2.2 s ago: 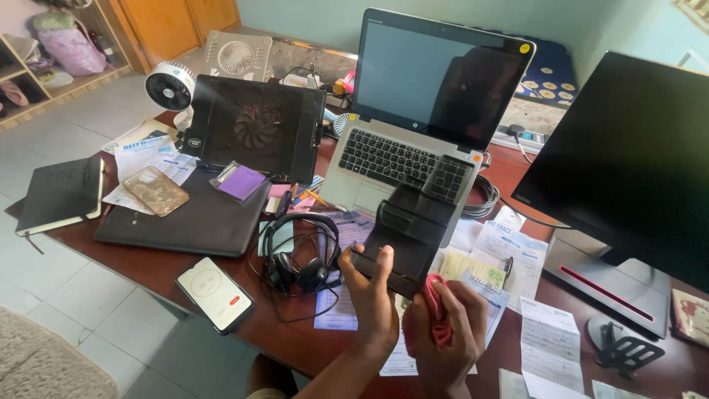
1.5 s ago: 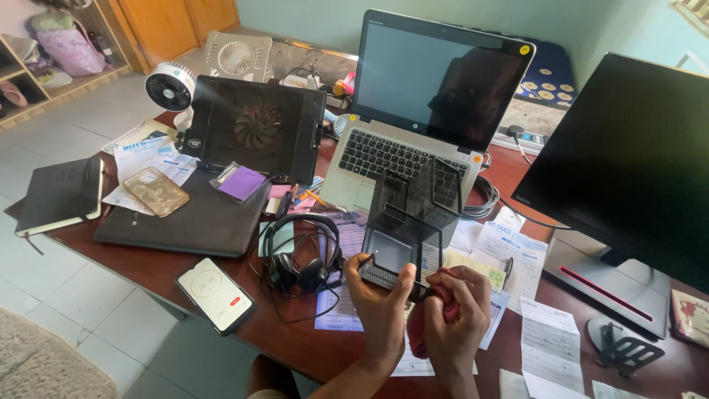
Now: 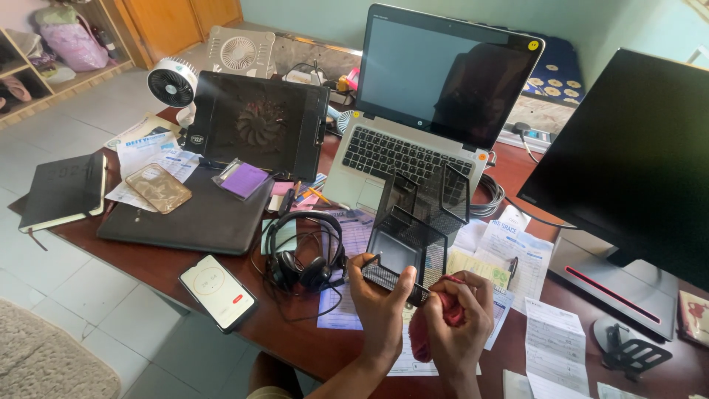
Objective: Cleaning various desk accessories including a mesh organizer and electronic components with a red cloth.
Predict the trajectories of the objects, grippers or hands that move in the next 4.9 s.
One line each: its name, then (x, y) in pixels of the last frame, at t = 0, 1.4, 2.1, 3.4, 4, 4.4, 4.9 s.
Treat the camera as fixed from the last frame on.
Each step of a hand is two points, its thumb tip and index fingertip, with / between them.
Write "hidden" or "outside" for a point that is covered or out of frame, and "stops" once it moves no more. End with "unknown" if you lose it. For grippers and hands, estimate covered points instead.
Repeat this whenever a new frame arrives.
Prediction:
black mesh desk organizer: (414, 233) (434, 230) (441, 234) (449, 261) (447, 250) (453, 250) (445, 240)
red cloth: (430, 319) (459, 303) (410, 299) (530, 272) (428, 300) (469, 312) (431, 326)
left hand: (411, 271)/(378, 257) (381, 277)/(376, 236) (369, 262)/(376, 241) (379, 275)/(383, 249) (381, 274)/(377, 232) (395, 288)/(384, 231) (400, 286)/(381, 230)
right hand: (436, 297)/(438, 287) (437, 297)/(459, 281) (401, 311)/(405, 304) (550, 243)/(562, 246) (423, 301)/(424, 303) (495, 284)/(500, 274) (438, 294)/(459, 278)

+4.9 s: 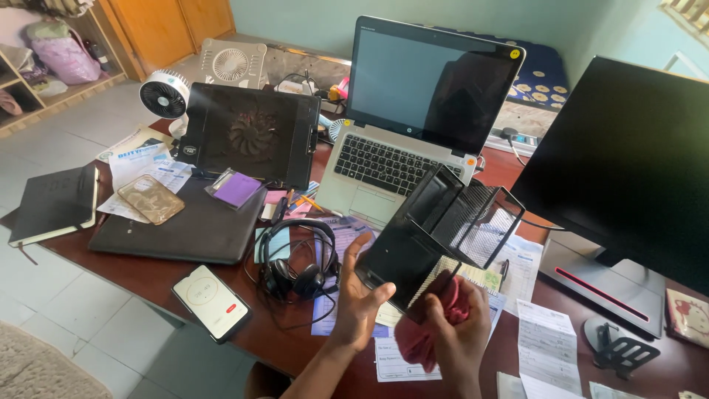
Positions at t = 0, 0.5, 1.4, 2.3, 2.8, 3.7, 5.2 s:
black mesh desk organizer: (434, 244) (403, 257) (400, 250) (397, 248) (397, 250) (393, 251) (382, 246)
red cloth: (423, 329) (455, 299) (470, 339) (468, 340) (471, 340) (465, 340) (436, 309)
left hand: (391, 289)/(372, 235) (356, 267)/(401, 267) (370, 266)/(400, 275) (365, 264)/(397, 275) (365, 267)/(397, 274) (359, 265)/(391, 265) (342, 261)/(381, 281)
right hand: (429, 297)/(450, 281) (442, 294)/(455, 273) (400, 309)/(399, 298) (394, 312)/(392, 293) (396, 314)/(393, 299) (387, 315)/(388, 299) (380, 308)/(382, 293)

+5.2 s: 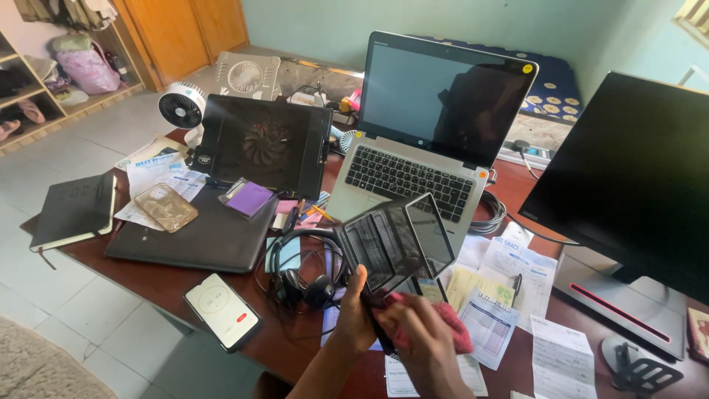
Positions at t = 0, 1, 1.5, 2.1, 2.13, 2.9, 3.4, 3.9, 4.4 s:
black mesh desk organizer: (393, 258) (390, 266) (399, 264) (376, 266) (372, 265) (377, 258) (383, 264) (387, 261) (408, 260)
red cloth: (449, 325) (466, 333) (419, 291) (453, 315) (458, 314) (495, 340) (479, 307) (469, 354) (391, 393)
left hand: (354, 273)/(393, 295) (356, 270)/(400, 279) (370, 275)/(398, 281) (336, 253)/(386, 249) (332, 252)/(386, 250) (330, 250)/(388, 248) (337, 254)/(395, 255) (347, 263)/(377, 249) (373, 285)/(380, 259)
right hand: (392, 322)/(394, 307) (403, 327)/(391, 305) (401, 319)/(407, 281) (476, 319)/(460, 284) (484, 319)/(471, 284) (527, 284)/(515, 290) (500, 287)/(502, 274) (510, 293)/(509, 285) (385, 353)/(377, 339)

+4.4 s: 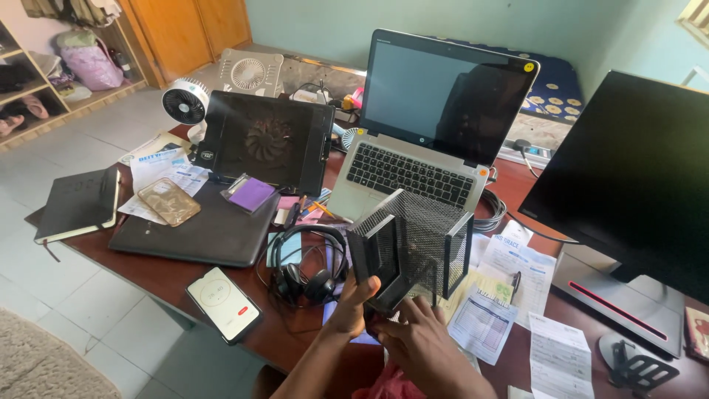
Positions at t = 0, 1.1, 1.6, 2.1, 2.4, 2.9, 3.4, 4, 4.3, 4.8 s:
black mesh desk organizer: (408, 255) (391, 250) (396, 254) (404, 257) (394, 252) (379, 249) (391, 254) (390, 254) (390, 256) (395, 255)
red cloth: (390, 385) (380, 364) (381, 366) (396, 368) (386, 361) (392, 341) (390, 357) stops
left hand: (373, 279)/(380, 254) (356, 259)/(388, 257) (361, 265)/(386, 263) (376, 268)/(388, 272) (362, 258)/(381, 254) (345, 248)/(391, 258) (358, 255)/(397, 259) (355, 256)/(393, 257) (355, 260)/(389, 261) (363, 268)/(382, 255)
right hand: (384, 345)/(377, 332) (385, 310)/(390, 289) (396, 305)/(405, 283) (399, 301)/(408, 298) (397, 309)/(401, 284) (417, 295)/(401, 271) (399, 300)/(405, 272) (398, 298)/(395, 276) (394, 301)/(402, 282) (399, 319)/(407, 298)

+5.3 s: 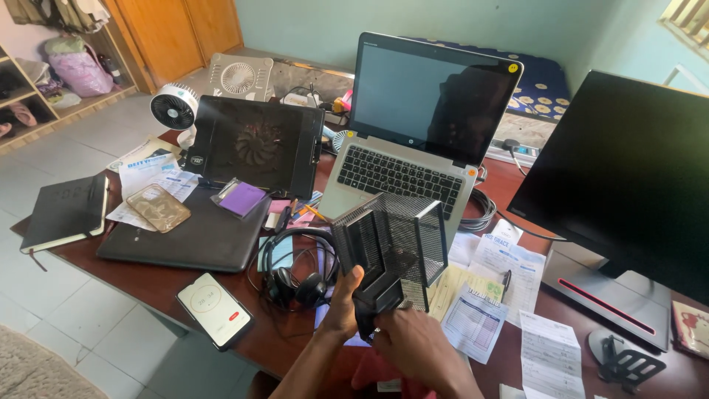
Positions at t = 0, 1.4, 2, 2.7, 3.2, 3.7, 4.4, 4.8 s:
black mesh desk organizer: (388, 259) (381, 254) (383, 263) (383, 255) (374, 253) (371, 251) (377, 252) (377, 251)
red cloth: (385, 370) (385, 357) (366, 359) (367, 355) (363, 360) (365, 355) (373, 352) (371, 349)
left hand: (357, 269)/(374, 255) (334, 247)/(383, 258) (333, 255)/(368, 271) (333, 250)/(374, 256) (326, 253)/(367, 253) (325, 252)/(377, 258) (337, 257)/(380, 254) (335, 259)/(375, 264)
right hand: (380, 337)/(382, 334) (384, 306)/(380, 274) (360, 305)/(349, 300) (377, 317)/(362, 290) (377, 317)/(350, 285) (389, 313)/(367, 273) (403, 299)/(393, 273) (384, 303)/(376, 283)

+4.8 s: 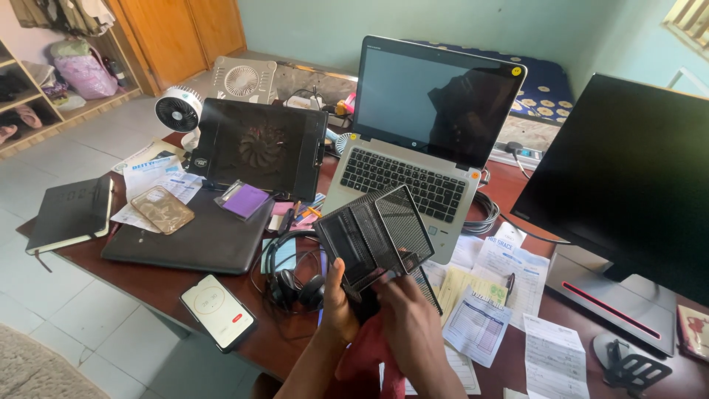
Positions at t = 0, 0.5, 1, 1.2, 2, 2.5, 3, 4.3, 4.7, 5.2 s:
black mesh desk organizer: (377, 253) (378, 252) (383, 255) (378, 254) (388, 261) (374, 248) (382, 244) (407, 254) (409, 254) (418, 266)
red cloth: (371, 350) (376, 350) (380, 351) (380, 351) (388, 372) (428, 354) (414, 357) (405, 343) (384, 344) (375, 360)
left hand: (335, 260)/(375, 266) (343, 261)/(372, 253) (352, 268)/(379, 267) (351, 270)/(378, 262) (361, 276)/(363, 251) (350, 272)/(352, 238) (350, 269)/(360, 248) (322, 249)/(364, 248) (329, 248)/(371, 247) (345, 251)/(388, 256)
right hand: (384, 304)/(376, 284) (399, 296)/(392, 270) (397, 300)/(393, 282) (400, 303)/(395, 286) (387, 335)/(382, 335) (446, 298)/(433, 294) (424, 301)/(414, 305) (416, 328)/(422, 317) (392, 312)/(395, 297) (384, 336)/(380, 322)

